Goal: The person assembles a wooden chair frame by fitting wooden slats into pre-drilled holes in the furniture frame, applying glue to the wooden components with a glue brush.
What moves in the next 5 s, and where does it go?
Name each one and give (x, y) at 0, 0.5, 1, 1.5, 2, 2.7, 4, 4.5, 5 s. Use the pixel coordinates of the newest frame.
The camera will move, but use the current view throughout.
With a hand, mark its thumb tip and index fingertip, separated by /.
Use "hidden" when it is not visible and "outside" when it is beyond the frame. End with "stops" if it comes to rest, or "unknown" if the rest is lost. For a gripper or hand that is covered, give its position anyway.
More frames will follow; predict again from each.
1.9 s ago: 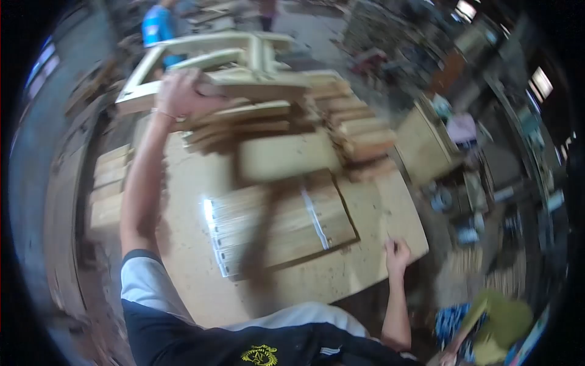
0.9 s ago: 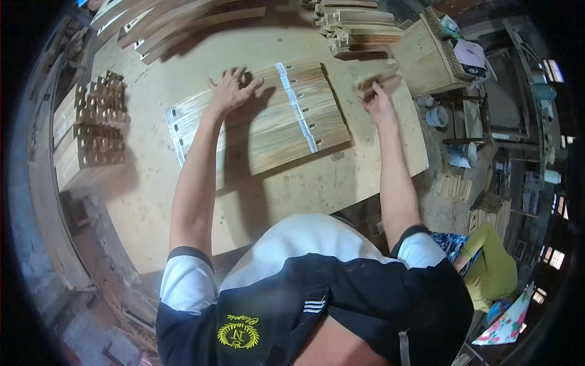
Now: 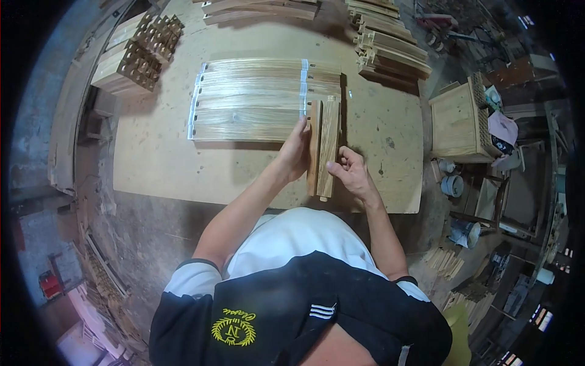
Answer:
grooved wooden slat: (324, 148) (324, 76) (315, 92) (320, 97) (308, 104) stops
thick tenoned wooden block: hidden hidden hidden hidden (107, 79) (129, 102) (184, 86) (174, 87) (175, 92)
left hand: (303, 115)/(330, 126) (340, 57)/(332, 62) (330, 72)/(320, 73) (314, 100)/(293, 75) (118, 65)/(106, 82) (109, 129)/(122, 116) (155, 77)/(158, 76) (137, 101)/(148, 91) (147, 92)/(168, 94)
right hand: (329, 162)/(332, 161) (321, 102)/(323, 90) (319, 112)/(319, 101) (331, 126)/(332, 115) (310, 163)/(315, 162) (161, 127)/(160, 111) (182, 119)/(184, 94) (166, 88)/(183, 68) (169, 112)/(163, 85)

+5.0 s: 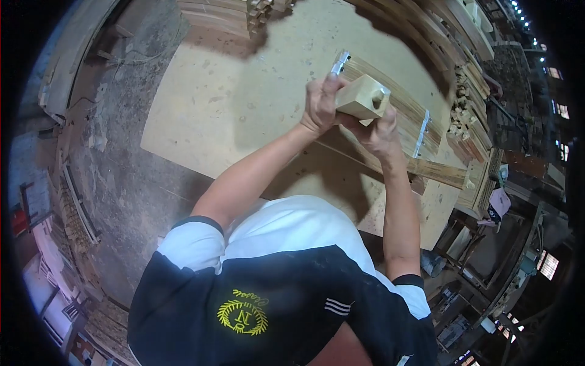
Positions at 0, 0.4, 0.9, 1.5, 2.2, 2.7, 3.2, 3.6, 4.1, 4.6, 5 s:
grooved wooden slat: (439, 172) (439, 172) (439, 172) (439, 172) (439, 172) (439, 172) (439, 172) (439, 172) (439, 172) (456, 217) (538, 120)
thick tenoned wooden block: (361, 99) (354, 105) (340, 110) (340, 110) (340, 110) (340, 110) (340, 110) (340, 110) (340, 110) (392, 20) hidden
long mortised wooden rail: hidden hidden (364, 161) (358, 181) (444, 147) (444, 152) (427, 129) (438, 147) (440, 142) (447, 193) (525, 116)
long mortised wooden rail: hidden hidden (371, 145) (371, 145) (371, 145) (371, 145) (371, 145) (371, 145) (371, 145) (438, 82) (493, 21)
left hand: (330, 72)/(343, 89) (325, 80)/(335, 97) (289, 105)/(295, 113) (266, 134)/(285, 135) (379, 77)/(375, 81) (389, 81)/(392, 66) (532, 113)/(523, 87) (470, 160)/(454, 131) (491, 175)/(468, 118) (456, 234)/(436, 194) (538, 133)/(545, 79)
right hand: (342, 117)/(364, 86) (334, 123)/(362, 89) (426, 196)/(429, 195) (433, 225)/(425, 220) (494, 210)/(498, 208) (494, 191)/(494, 186) (495, 191)/(493, 187) (490, 191)/(487, 186) (494, 194)/(489, 188) (494, 237)/(494, 221) (547, 232)/(556, 212)

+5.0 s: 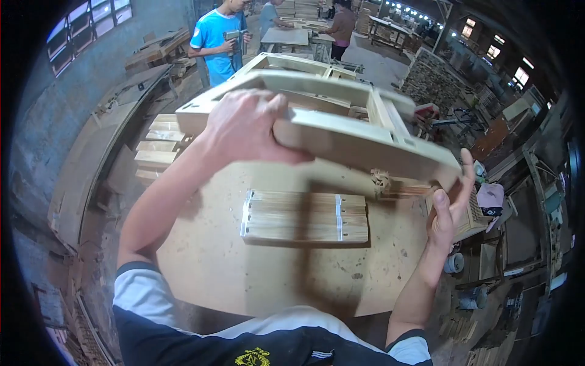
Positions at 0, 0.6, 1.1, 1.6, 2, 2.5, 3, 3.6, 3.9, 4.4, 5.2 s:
grooved wooden slat: (388, 116) (331, 73) stops
thick tenoned wooden block: (215, 96) (241, 73) stops
long mortised wooden rail: (338, 142) (300, 91) stops
long mortised wooden rail: (306, 87) (290, 60) stops
grooved wooden slat: hidden (403, 191) (409, 187) (410, 210) (383, 262) (369, 265) (362, 265) (356, 256) (359, 266) (352, 267) (347, 272)
left hand: (303, 156)/(278, 115) (326, 129)/(318, 99) (328, 213)/(315, 205) (328, 238)/(316, 219) (351, 249)/(360, 249) (342, 236)/(342, 238) (379, 313)/(385, 285) (371, 240)/(364, 238) (371, 267)/(359, 257) (361, 283)/(347, 259) (174, 295)/(173, 291)
right hand: (443, 195)/(460, 159) (398, 271)/(398, 269) (411, 179)/(408, 187) (409, 215)/(406, 210) (371, 272)/(369, 266) (406, 256)/(383, 260) (367, 271)/(364, 270) (353, 267)/(353, 256) (355, 276)/(356, 269) (350, 281)/(353, 278) (167, 194)/(173, 175)

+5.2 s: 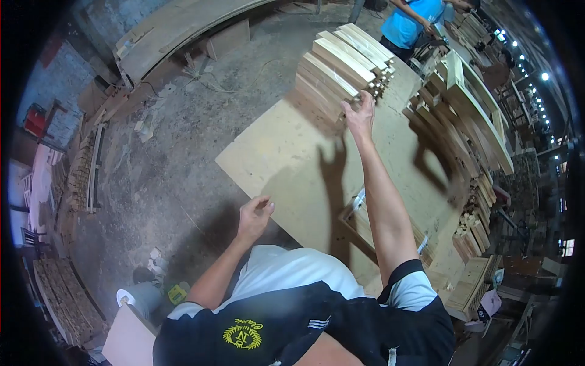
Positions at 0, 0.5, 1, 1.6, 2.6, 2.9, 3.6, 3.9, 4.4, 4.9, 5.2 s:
thick tenoned wooden block: (331, 78) (346, 122) (379, 194) (380, 200) (383, 221) (367, 233) (345, 222) stops
long mortised wooden rail: hidden hidden hidden hidden hidden (391, 243) (391, 243) (394, 242) (439, 241) (431, 261) (427, 263)
left hand: (273, 205)/(270, 199) (298, 173)/(302, 171) (412, 184)/(403, 181) (400, 199)/(397, 190) (367, 208)/(372, 206) (360, 222)/(363, 214) (340, 189)/(345, 191) (366, 193)/(359, 204) (359, 195)/(380, 194) (362, 238)/(381, 215) (391, 218)/(395, 204)
right hand: (344, 104)/(361, 93) (358, 150)/(352, 152) (358, 220)/(370, 208) (353, 227)/(367, 213) (374, 228)/(394, 214) (363, 234)/(381, 214) (411, 299)/(412, 295) (421, 278)/(423, 275) (481, 293)/(475, 278) (476, 308)/(479, 292) (468, 309)/(473, 298)

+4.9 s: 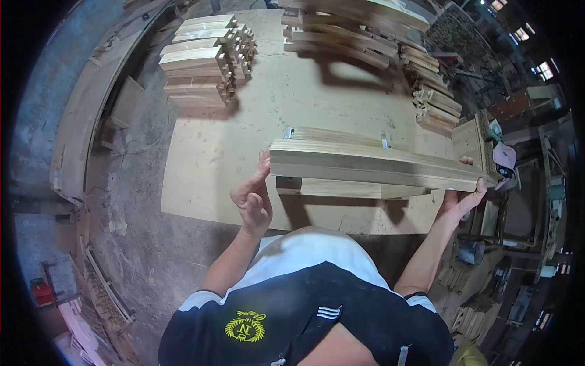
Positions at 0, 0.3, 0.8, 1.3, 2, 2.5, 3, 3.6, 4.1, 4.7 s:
grooved wooden slat: (404, 191) (404, 191) (404, 191) (404, 191) (404, 191) (422, 191) (420, 189) (424, 192) (483, 84) outside
thick tenoned wooden block: (288, 183) (288, 183) (288, 183) (288, 183) (288, 183) (288, 183) (288, 183) (288, 100) outside outside
long mortised wooden rail: (375, 167) (376, 171) (396, 176) (406, 171) (401, 168) (423, 174) (414, 175) (395, 174) (452, 88) outside
long mortised wooden rail: (343, 188) (343, 188) (343, 188) (343, 188) (343, 188) (343, 188) (343, 188) (363, 192) (415, 22) outside
left hand: (253, 201)/(270, 163) (279, 160)/(283, 141) (279, 168)/(288, 146) (299, 188)/(297, 160) (434, 193)/(434, 147) (422, 187)/(408, 170) (440, 180)/(427, 133) (419, 194)/(372, 180) (441, 84)/(424, 36) outside
right hand: (481, 180)/(474, 160) (473, 185)/(471, 170) (479, 173)/(473, 168) (467, 162)/(465, 159) (467, 168)/(465, 164) (411, 183)/(423, 168) (408, 180)/(419, 171) (408, 187)/(418, 176) (455, 133)/(469, 125) (438, 137)/(436, 141)

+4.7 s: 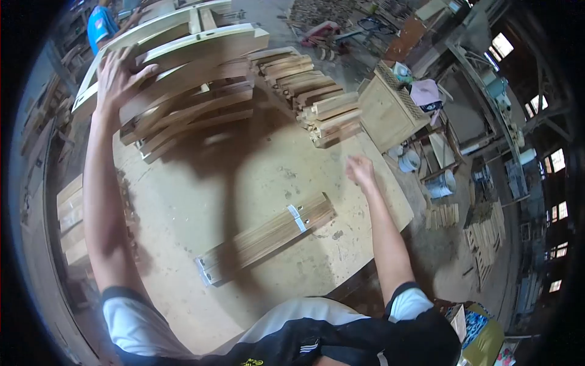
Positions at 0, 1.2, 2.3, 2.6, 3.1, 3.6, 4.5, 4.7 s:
long mortised wooden rail: (174, 59) (145, 85) stops
grooved wooden slat: (336, 131) (328, 211) (322, 227) (326, 186) (301, 185) (301, 197) (306, 192) (306, 192)
left hand: (154, 70)/(136, 47) (276, 228)/(257, 197) (300, 197)/(309, 190) (341, 159)/(328, 163) (304, 165)/(299, 168) (316, 190)/(302, 188) (117, 252)/(112, 270) (114, 260)/(114, 267)
right hand: (346, 157)/(347, 160) (322, 235)/(324, 220) (337, 243)/(337, 233) (327, 203)/(326, 191) (308, 197)/(304, 188) (312, 207)/(308, 199) (368, 236)/(368, 231) (323, 258)/(323, 252)

